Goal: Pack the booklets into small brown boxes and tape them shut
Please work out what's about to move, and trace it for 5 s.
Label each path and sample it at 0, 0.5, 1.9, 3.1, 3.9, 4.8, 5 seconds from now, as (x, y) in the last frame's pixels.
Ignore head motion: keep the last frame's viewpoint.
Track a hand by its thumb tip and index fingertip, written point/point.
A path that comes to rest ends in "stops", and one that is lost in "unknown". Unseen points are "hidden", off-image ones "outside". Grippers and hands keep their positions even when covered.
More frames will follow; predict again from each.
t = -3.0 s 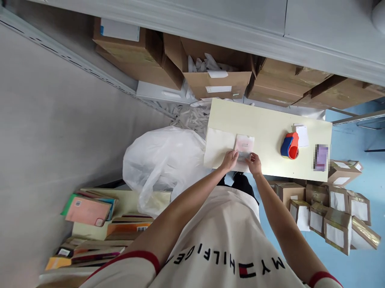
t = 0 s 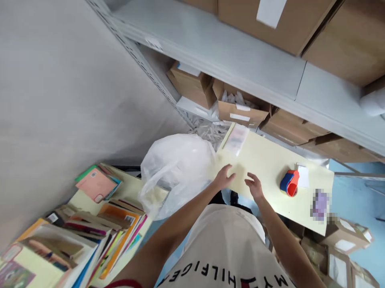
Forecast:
small brown box with white labels: hidden outside hidden outside (298, 214) (289, 187) (290, 183)
left hand: (236, 173)/(233, 166) (225, 207)/(223, 202) outside (176, 275)/(166, 267) (239, 173)/(233, 160) (256, 172)/(254, 159) (256, 161)/(253, 150)
right hand: (245, 179)/(246, 173) (242, 202)/(241, 196) outside (272, 238)/(269, 227) (294, 206)/(298, 193) (289, 188)/(290, 181) (288, 186)/(286, 180)

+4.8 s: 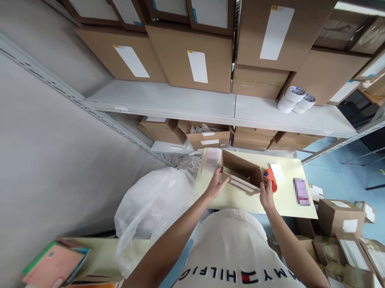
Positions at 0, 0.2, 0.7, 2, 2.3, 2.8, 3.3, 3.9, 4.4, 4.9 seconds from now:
small brown box with white labels: (241, 174) (240, 171) (246, 181) (240, 182) (240, 180) (239, 179) (238, 184) (240, 187) (239, 193) (229, 196)
orange and blue tape dispenser: (270, 179) (270, 179) (270, 179) (270, 179) (270, 179) (270, 179) (270, 179) (268, 177) (254, 174) (250, 184)
left hand: (227, 178)/(223, 168) (225, 170)/(221, 162) (222, 187)/(226, 178) (239, 194)/(237, 174) (240, 190)/(236, 171) (238, 185)/(235, 168) (242, 196)/(237, 177) (235, 194)/(238, 185) (236, 196)/(240, 188) (240, 176)/(240, 180)
right hand: (259, 181)/(261, 176) (258, 180)/(257, 177) (257, 183)/(258, 179) (255, 185)/(253, 175) (255, 181)/(252, 173) (254, 173)/(250, 169) (255, 187)/(253, 182) (264, 180)/(268, 175) (260, 167)/(261, 174) (252, 175)/(254, 181)

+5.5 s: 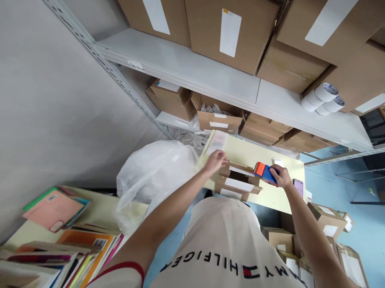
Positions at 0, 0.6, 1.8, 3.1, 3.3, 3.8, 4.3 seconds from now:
small brown box with white labels: (237, 182) (235, 181) (239, 181) (242, 180) (242, 181) (246, 180) (248, 179)
orange and blue tape dispenser: (265, 174) (266, 171) (253, 172) (244, 174) (244, 174) (247, 173) (279, 186)
left hand: (227, 153)/(227, 156) (237, 185)/(242, 174) (242, 168)/(239, 167) (227, 180)/(227, 171) (233, 183)/(227, 167) (239, 183)/(236, 161) (237, 181)/(235, 161)
right hand: (270, 169)/(270, 172) (273, 166)/(268, 169) (256, 167)/(255, 171) (246, 171)/(247, 171) (247, 171)/(247, 170) (249, 171)/(251, 171) (280, 183)/(279, 183)

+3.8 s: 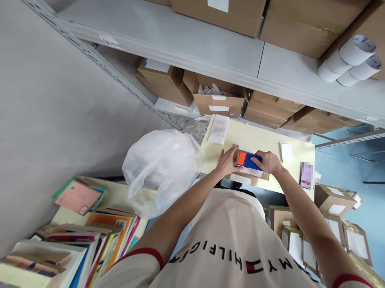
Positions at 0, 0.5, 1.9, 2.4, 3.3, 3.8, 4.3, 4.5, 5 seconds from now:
small brown box with white labels: (248, 166) (250, 164) (242, 159) (237, 164) (236, 164) (243, 163) (239, 166) stops
orange and blue tape dispenser: (248, 160) (283, 172) (278, 170) (277, 175) stops
left hand: (241, 169)/(238, 147) (239, 167)/(236, 147) (256, 160)/(256, 151) (246, 167)/(249, 166) (220, 163)/(217, 155) (218, 161)/(218, 152) (222, 154)/(224, 151) (217, 159)/(219, 156) (226, 167)/(224, 153)
right hand: (251, 158)/(254, 157) (285, 168)/(284, 167) (275, 175)/(275, 168) (250, 164)/(245, 162) (256, 157)/(260, 152) (268, 173)/(266, 164) (259, 169)/(258, 164) (259, 174)/(258, 169) (255, 180)/(258, 171)

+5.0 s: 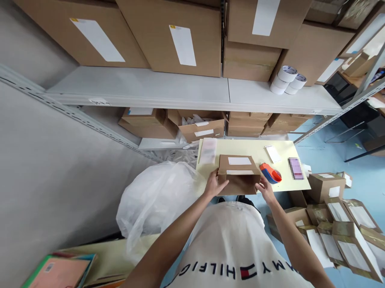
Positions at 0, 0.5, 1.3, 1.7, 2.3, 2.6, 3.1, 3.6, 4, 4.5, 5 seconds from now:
pink booklet in translucent wrap: (208, 151) (208, 151) (208, 151) (208, 151) (208, 151) (208, 151) (207, 150) (199, 148) (235, 151) (245, 160) (242, 158)
small brown box with white labels: (238, 174) (239, 171) (239, 171) (242, 161) (248, 158) (248, 159) (245, 159) (244, 155) (246, 159) (246, 161) (245, 155)
left hand: (226, 181)/(220, 169) (217, 167)/(217, 162) (231, 184)/(220, 162) (237, 174)/(222, 158) (239, 173)/(227, 156) (221, 177)/(214, 165) (208, 157)/(201, 154) (194, 154)/(193, 153) (228, 153)/(227, 152) (240, 162)/(240, 155) (227, 159)/(222, 158)
right hand: (255, 183)/(255, 174) (262, 174)/(263, 167) (246, 184)/(258, 165) (251, 173)/(258, 156) (236, 174)/(233, 162) (226, 169)/(225, 162) (225, 170)/(224, 162) (231, 168)/(233, 154) (252, 169)/(262, 159) (254, 173)/(261, 160) (266, 159)/(264, 152)

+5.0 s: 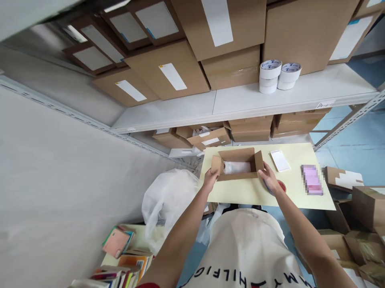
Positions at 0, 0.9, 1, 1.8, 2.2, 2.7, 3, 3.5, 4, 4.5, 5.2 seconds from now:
small brown box with white labels: (237, 165) (235, 168) (235, 169) (236, 172) (237, 172) (236, 179) (230, 180) (227, 179) (227, 179) (229, 178) (230, 177)
orange and blue tape dispenser: (281, 186) (281, 186) (281, 186) (273, 182) (274, 182) (252, 172) (252, 176) (256, 177) (256, 180) (257, 180) (266, 184)
left hand: (219, 168)/(217, 166) (220, 173)/(217, 167) (220, 173)/(215, 166) (238, 180)/(236, 166) (239, 181)/(237, 165) (237, 191)/(238, 174) (230, 173)/(233, 167) (221, 167)/(221, 171) (213, 173)/(214, 175) (225, 182)/(222, 165) (241, 194)/(242, 170)
right hand: (259, 169)/(262, 160) (248, 168)/(255, 151) (247, 167)/(253, 150) (264, 181)/(266, 172) (269, 188)/(271, 188) (248, 163)/(258, 173) (244, 166)/(255, 175) (244, 168)/(257, 176) (244, 172)/(256, 181) (245, 171)/(256, 181) (261, 174)/(269, 183)

